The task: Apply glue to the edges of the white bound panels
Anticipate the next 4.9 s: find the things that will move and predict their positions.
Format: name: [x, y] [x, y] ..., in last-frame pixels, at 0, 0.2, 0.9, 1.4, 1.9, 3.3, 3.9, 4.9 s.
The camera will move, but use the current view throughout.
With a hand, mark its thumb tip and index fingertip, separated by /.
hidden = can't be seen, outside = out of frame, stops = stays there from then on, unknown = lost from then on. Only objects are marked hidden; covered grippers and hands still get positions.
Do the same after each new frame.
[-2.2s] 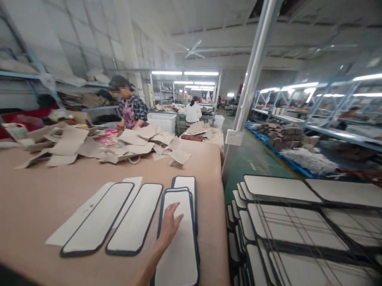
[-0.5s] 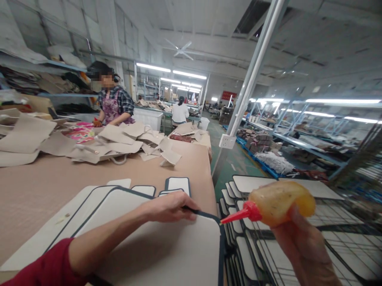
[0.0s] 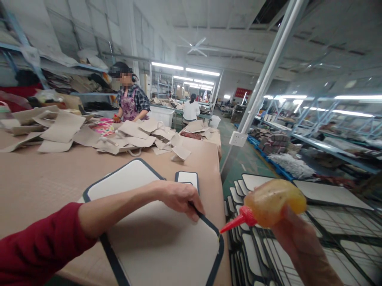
white panel with dark binding: [156, 234] [154, 236] [143, 237] [140, 227] [144, 226] [143, 204] [148, 206] [165, 206]
glue squeeze bottle with red nozzle: [273, 203] [272, 206] [269, 211] [268, 213] [264, 217] [262, 220] [256, 212] [243, 204]
left hand: [195, 223]/[202, 226] [192, 231]/[197, 234] [185, 223]/[187, 228] [182, 209]/[179, 212] [185, 202]/[181, 206] [175, 178]/[172, 183] [175, 171]/[174, 176] [181, 168]/[177, 171]
right hand: [284, 202]/[272, 194] [282, 206]/[267, 190] [278, 215]/[265, 188] [272, 218]/[269, 192] [270, 220]/[263, 192] [262, 226]/[268, 210] [251, 215]/[269, 208] [242, 205]/[252, 196]

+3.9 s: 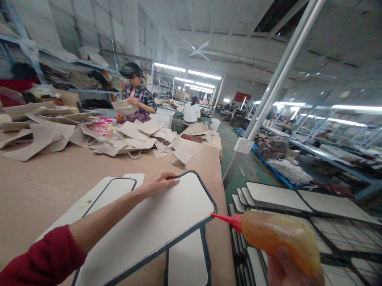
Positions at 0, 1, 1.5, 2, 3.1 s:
white panel with dark binding: [154, 225] [172, 225] [176, 225] [178, 223] [178, 209]
glue squeeze bottle with red nozzle: [278, 237] [261, 225] [262, 228] [261, 238] [257, 252]
left hand: [182, 182]/[180, 186] [188, 178]/[183, 180] [185, 175]/[183, 177] [188, 173]/[186, 173] [183, 167]/[181, 167]
right hand: [275, 241]/[292, 232] [262, 227]/[269, 215] [264, 233]/[267, 217] [262, 245]/[266, 217] [255, 263]/[261, 226]

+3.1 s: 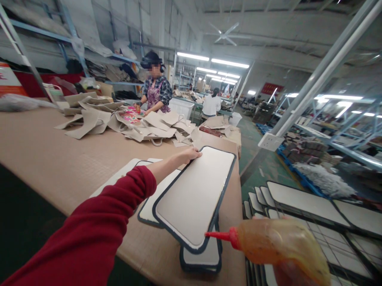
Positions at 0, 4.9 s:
glue squeeze bottle with red nozzle: [279, 245] [321, 216]
left hand: [204, 156]/[202, 156] [206, 174]/[212, 175]
right hand: [276, 253]/[286, 222] [336, 217]/[336, 210]

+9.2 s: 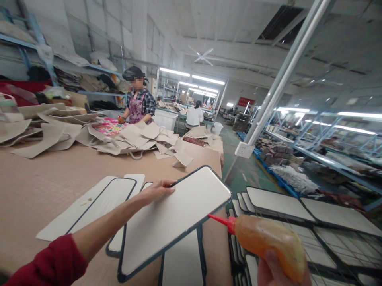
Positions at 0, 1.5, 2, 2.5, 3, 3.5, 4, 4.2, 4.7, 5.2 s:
white panel with dark binding: [176, 214] [189, 204] [193, 198] [190, 190] [170, 216] [163, 217] [165, 215] [177, 216] [200, 226] [203, 224]
glue squeeze bottle with red nozzle: [269, 241] hidden hidden hidden [341, 230] [312, 229] [305, 237] [294, 239] [263, 212] [269, 215]
left hand: [179, 192]/[183, 189] [187, 185]/[191, 182] [191, 181]/[193, 178] [188, 174]/[191, 171] [175, 189]/[180, 185] [175, 192]/[182, 187] [175, 190]/[180, 185] [181, 191]/[184, 186] [200, 205]/[198, 203] [204, 202]/[202, 200]

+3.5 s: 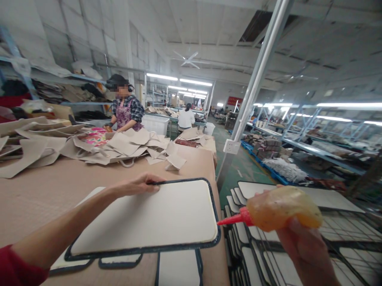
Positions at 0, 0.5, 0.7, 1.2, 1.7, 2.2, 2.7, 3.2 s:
white panel with dark binding: [150, 218] [153, 217] [166, 216] [189, 223] [192, 221] [190, 216] [201, 218] [233, 233]
glue squeeze bottle with red nozzle: [282, 210] [278, 217] [269, 221] [246, 201] [251, 204] [256, 206] [262, 209] outside
left hand: [161, 193]/[169, 188] [161, 191]/[168, 187] [169, 192]/[172, 187] [188, 203]/[188, 202] [191, 199]/[192, 198] [191, 193]/[193, 190] [202, 195]/[207, 193] [229, 211]/[231, 207]
right hand: [287, 211]/[278, 189] [284, 223]/[278, 200] [271, 221]/[269, 203] [245, 206]/[260, 197] unknown

